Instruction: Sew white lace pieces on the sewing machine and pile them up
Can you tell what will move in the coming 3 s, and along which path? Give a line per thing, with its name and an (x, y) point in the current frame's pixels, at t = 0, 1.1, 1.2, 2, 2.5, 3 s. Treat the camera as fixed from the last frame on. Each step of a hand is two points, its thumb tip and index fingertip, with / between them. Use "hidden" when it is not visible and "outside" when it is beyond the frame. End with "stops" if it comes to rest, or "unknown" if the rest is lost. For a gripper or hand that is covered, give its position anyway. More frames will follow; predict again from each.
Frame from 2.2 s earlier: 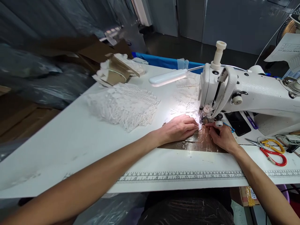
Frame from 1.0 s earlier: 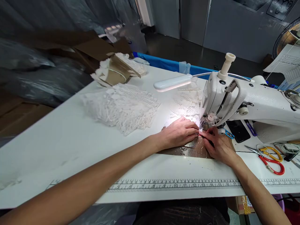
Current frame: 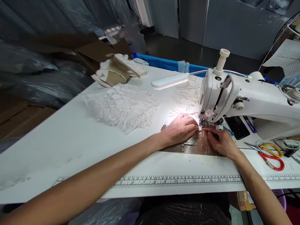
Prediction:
left hand: (198, 128)/(196, 130) (195, 131)/(194, 132) (195, 131)/(195, 131) (195, 129)/(198, 126) (194, 110)/(196, 110) (191, 107)/(194, 101)
right hand: (208, 133)/(202, 131) (203, 136)/(198, 128) (204, 135)/(201, 129) (211, 129)/(212, 132) (211, 130)/(209, 131) (209, 132)/(205, 132)

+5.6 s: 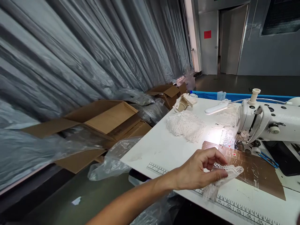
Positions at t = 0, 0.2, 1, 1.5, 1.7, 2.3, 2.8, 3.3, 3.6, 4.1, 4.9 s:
white lace piece: (220, 178) (232, 199) (223, 158) (224, 159) (227, 164) (220, 154) (223, 156) (223, 157) (224, 156) (224, 157) (223, 153)
left hand: (229, 177)/(226, 169) (236, 191)/(237, 188) (222, 137)/(223, 138) unknown

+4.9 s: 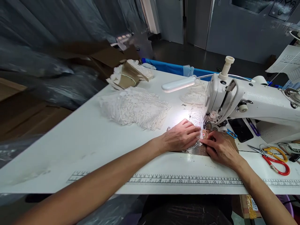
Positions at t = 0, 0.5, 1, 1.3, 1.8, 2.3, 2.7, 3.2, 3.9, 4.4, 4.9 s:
white lace piece: (191, 137) (191, 137) (193, 133) (193, 131) (193, 130) (192, 129) (192, 129) (192, 129) (192, 125) (190, 121) (191, 122)
left hand: (199, 137)/(199, 136) (199, 138)/(199, 136) (201, 135)/(200, 135) (200, 134)/(202, 134) (199, 133)/(202, 132) (199, 135)/(203, 133) (199, 134)/(202, 133) (198, 133)/(196, 135) (199, 127)/(198, 127) (201, 130)/(199, 132) (202, 128)/(199, 131)
right hand: (208, 144)/(200, 142) (208, 145)/(200, 142) (208, 145)/(201, 141) (208, 145)/(201, 142) (208, 144)/(200, 141) (208, 142)/(199, 138) (208, 142)/(199, 138) (208, 142)/(200, 138) (208, 138)/(202, 131) (215, 132)/(212, 133) (216, 132)/(212, 134)

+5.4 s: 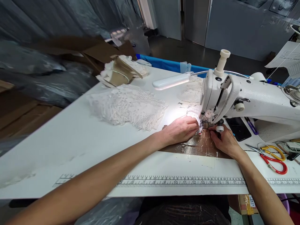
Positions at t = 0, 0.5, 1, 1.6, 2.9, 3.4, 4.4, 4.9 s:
white lace piece: (187, 121) (186, 123) (186, 123) (186, 123) (184, 117) (183, 114) (184, 113) (187, 117)
left hand: (198, 128)/(195, 131) (197, 133)/(196, 134) (196, 132)/(196, 133) (197, 134)/(196, 135) (196, 133)/(195, 132) (197, 133)/(194, 130) (196, 128)/(196, 127) unknown
right hand: (212, 132)/(208, 133) (211, 132)/(205, 129) (207, 136)/(201, 130) (205, 136)/(200, 131) (205, 138)/(201, 129) (211, 126)/(208, 132) (214, 129)/(216, 132) (212, 133)/(209, 132)

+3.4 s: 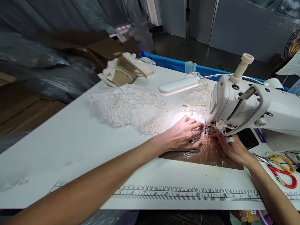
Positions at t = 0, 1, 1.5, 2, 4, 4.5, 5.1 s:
white lace piece: hidden hidden hidden hidden (173, 148) (164, 125) (171, 129)
right hand: (218, 133)/(213, 139) (220, 135)/(222, 139) (217, 140)/(214, 137) (214, 144)/(209, 137) unknown

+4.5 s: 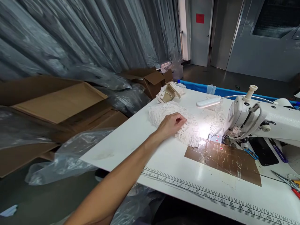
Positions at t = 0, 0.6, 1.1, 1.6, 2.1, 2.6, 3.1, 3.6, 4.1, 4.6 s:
white lace piece: (190, 131) (196, 134) (202, 161) (206, 162) (208, 166) (211, 160) (208, 160) (208, 159) (210, 160) (208, 145)
left hand: (185, 120)/(184, 123) (186, 123)/(194, 120) (199, 133)/(200, 132) (210, 145)/(207, 148) (206, 145)/(206, 142) (219, 152)/(220, 155) (218, 148)/(217, 151) (216, 149)/(214, 151) (219, 150)/(212, 154) (222, 137)/(219, 132)

